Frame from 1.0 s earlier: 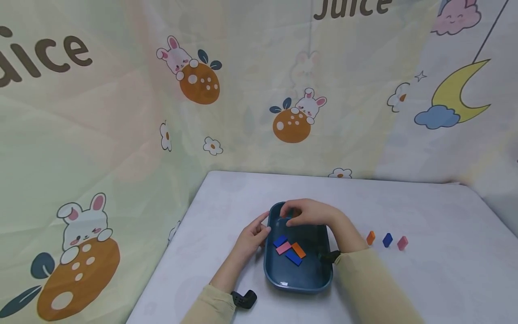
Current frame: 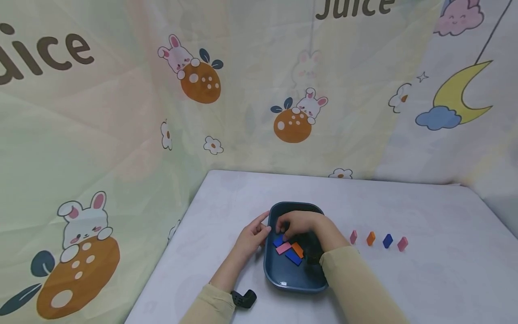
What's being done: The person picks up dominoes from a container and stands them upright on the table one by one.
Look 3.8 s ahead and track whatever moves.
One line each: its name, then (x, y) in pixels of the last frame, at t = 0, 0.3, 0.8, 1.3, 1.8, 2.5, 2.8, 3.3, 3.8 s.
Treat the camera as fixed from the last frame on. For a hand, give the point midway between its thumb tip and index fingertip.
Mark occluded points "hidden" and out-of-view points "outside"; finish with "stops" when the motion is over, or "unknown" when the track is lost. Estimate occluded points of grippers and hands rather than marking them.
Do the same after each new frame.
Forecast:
blue domino: (279, 241) (279, 241) (280, 238) (283, 230) (286, 224) (302, 210) (321, 216) (350, 234) (360, 248)
right hand: (282, 237) (284, 239) (283, 238) (285, 232) (287, 224) (302, 213) (321, 216) (352, 235) (361, 250)

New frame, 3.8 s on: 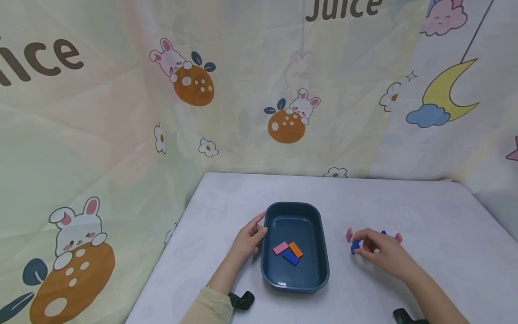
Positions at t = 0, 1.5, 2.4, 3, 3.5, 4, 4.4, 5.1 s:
right hand: (357, 247) (356, 255) (349, 240) (315, 226) (290, 221) (289, 220) (279, 226) (278, 247)

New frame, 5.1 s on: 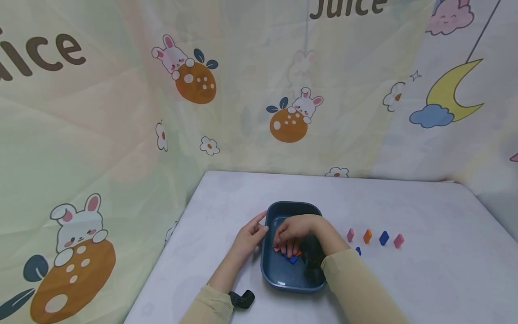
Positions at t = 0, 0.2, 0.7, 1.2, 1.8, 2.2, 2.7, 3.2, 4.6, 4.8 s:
pink domino: (279, 248) (279, 237) (280, 233) (280, 230) (280, 224) (282, 217) (292, 215) (323, 219) (374, 254) (374, 256)
blue domino: (291, 257) (290, 247) (290, 243) (285, 241) stops
orange domino: (297, 251) (296, 241) (298, 236) hidden hidden hidden (302, 230) stops
right hand: (279, 246) (279, 236) (279, 232) (281, 232) (283, 226) (283, 222) (294, 217) (326, 222) (378, 257) (378, 259)

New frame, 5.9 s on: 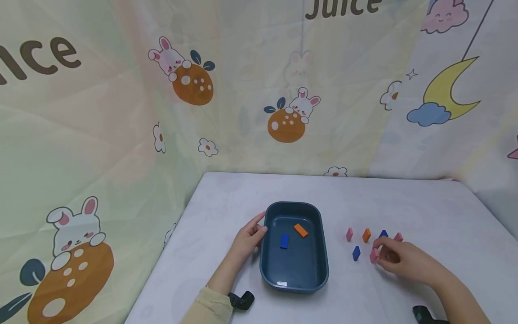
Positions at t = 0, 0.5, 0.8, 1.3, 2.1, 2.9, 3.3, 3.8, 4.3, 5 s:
blue domino: (284, 241) (284, 241) (284, 241) (284, 241) (284, 241) (283, 241) (282, 242) (281, 237) (280, 232) (289, 214)
right hand: (377, 259) (378, 252) (369, 243) (335, 226) (293, 228) (282, 244) (283, 240) (284, 239) (284, 234) (291, 219)

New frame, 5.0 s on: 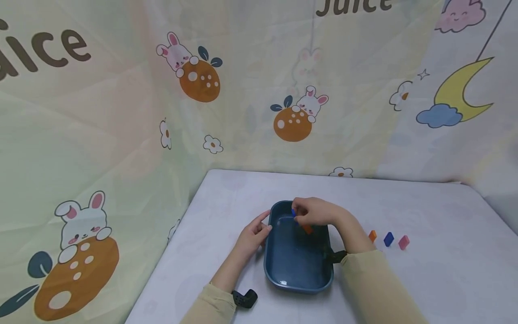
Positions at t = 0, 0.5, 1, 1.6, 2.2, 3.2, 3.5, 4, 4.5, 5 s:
blue domino: (294, 213) (305, 214) (318, 218) (347, 224) (381, 232) (397, 257) stops
right hand: (297, 219) (307, 220) (320, 223) (350, 228) (384, 236) (401, 260) (401, 263) (402, 263) (405, 261) (389, 247)

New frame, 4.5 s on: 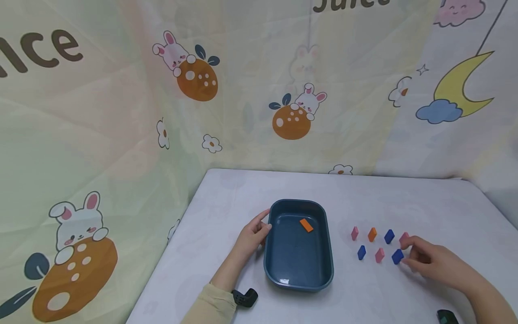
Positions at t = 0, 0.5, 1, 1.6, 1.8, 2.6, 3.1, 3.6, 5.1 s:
orange domino: (307, 225) (307, 225) (307, 225) (307, 225) (307, 225) (296, 229) (293, 227) (289, 229) (371, 222)
right hand: (405, 259) (389, 245) (328, 229) (295, 217) (293, 220) (288, 222) (294, 229) (290, 232) (374, 223)

